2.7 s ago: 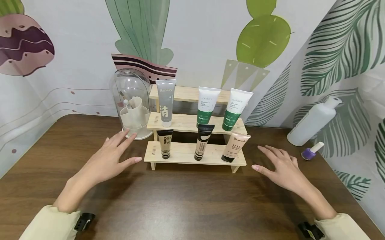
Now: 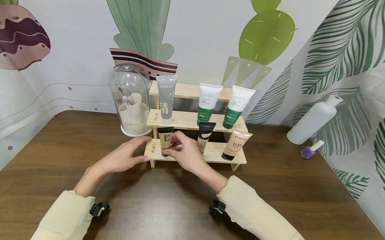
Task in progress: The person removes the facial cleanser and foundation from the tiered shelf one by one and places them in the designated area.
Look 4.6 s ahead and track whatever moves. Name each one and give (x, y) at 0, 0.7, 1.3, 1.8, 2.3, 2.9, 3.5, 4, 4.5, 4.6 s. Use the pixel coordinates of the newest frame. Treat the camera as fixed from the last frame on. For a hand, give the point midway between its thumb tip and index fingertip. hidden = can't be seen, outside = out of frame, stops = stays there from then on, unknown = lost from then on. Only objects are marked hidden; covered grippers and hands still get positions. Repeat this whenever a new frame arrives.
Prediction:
small beige foundation tube with black cap: (165, 141) (165, 144) (176, 159) (202, 169) (231, 168) (255, 164) (263, 145) (260, 142) (256, 142) (255, 142)
right hand: (166, 147) (167, 150) (179, 167) (204, 175) (232, 175) (255, 169) (265, 149) (262, 145) (259, 144) (258, 143)

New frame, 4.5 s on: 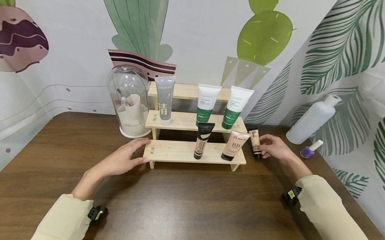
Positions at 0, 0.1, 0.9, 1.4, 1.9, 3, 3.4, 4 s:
small beige foundation tube with black cap: (256, 142) (255, 142) (250, 139) stops
right hand: (258, 144) (257, 144) (253, 138) (252, 136) (251, 133) (250, 133) (252, 133) (255, 136)

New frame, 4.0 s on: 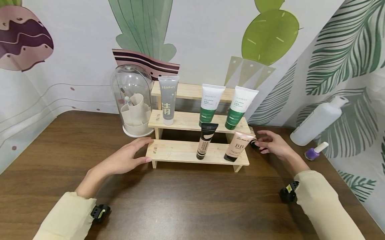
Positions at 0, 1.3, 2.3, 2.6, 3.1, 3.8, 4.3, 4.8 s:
right hand: (259, 137) (258, 160) (219, 162) (212, 157) (207, 153) stops

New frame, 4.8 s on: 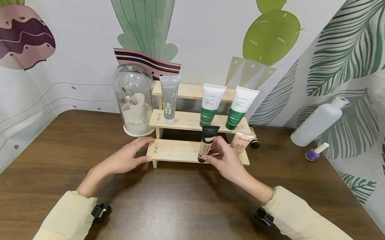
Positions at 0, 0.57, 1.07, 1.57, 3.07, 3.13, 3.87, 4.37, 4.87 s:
black and beige concealer tube: (206, 143) (211, 151) (224, 159) (244, 161) (269, 144) (269, 144) (268, 142) (264, 141) (262, 141)
right hand: (205, 152) (210, 160) (224, 167) (244, 169) (272, 149) (272, 149) (270, 146) (266, 144) (265, 144)

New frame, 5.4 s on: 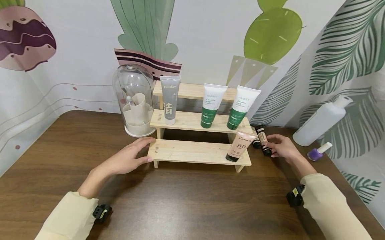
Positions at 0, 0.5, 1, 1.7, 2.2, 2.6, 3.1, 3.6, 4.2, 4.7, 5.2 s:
right hand: (267, 140) (265, 137) (264, 136) (269, 138) (273, 140) (270, 141) (260, 148) (252, 155) (247, 155) (243, 154) (242, 152)

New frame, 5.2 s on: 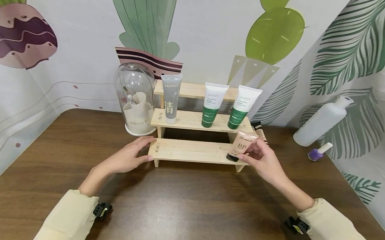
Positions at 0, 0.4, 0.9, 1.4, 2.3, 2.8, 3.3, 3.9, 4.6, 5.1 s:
pink BB cream tube: (241, 147) (240, 146) (241, 147) (250, 146) (272, 145) (279, 144) (280, 146) (278, 146) (275, 146) (274, 146)
right hand: (242, 152) (242, 151) (244, 151) (253, 151) (276, 150) (283, 148) (286, 147) (282, 146) (280, 146) (279, 150)

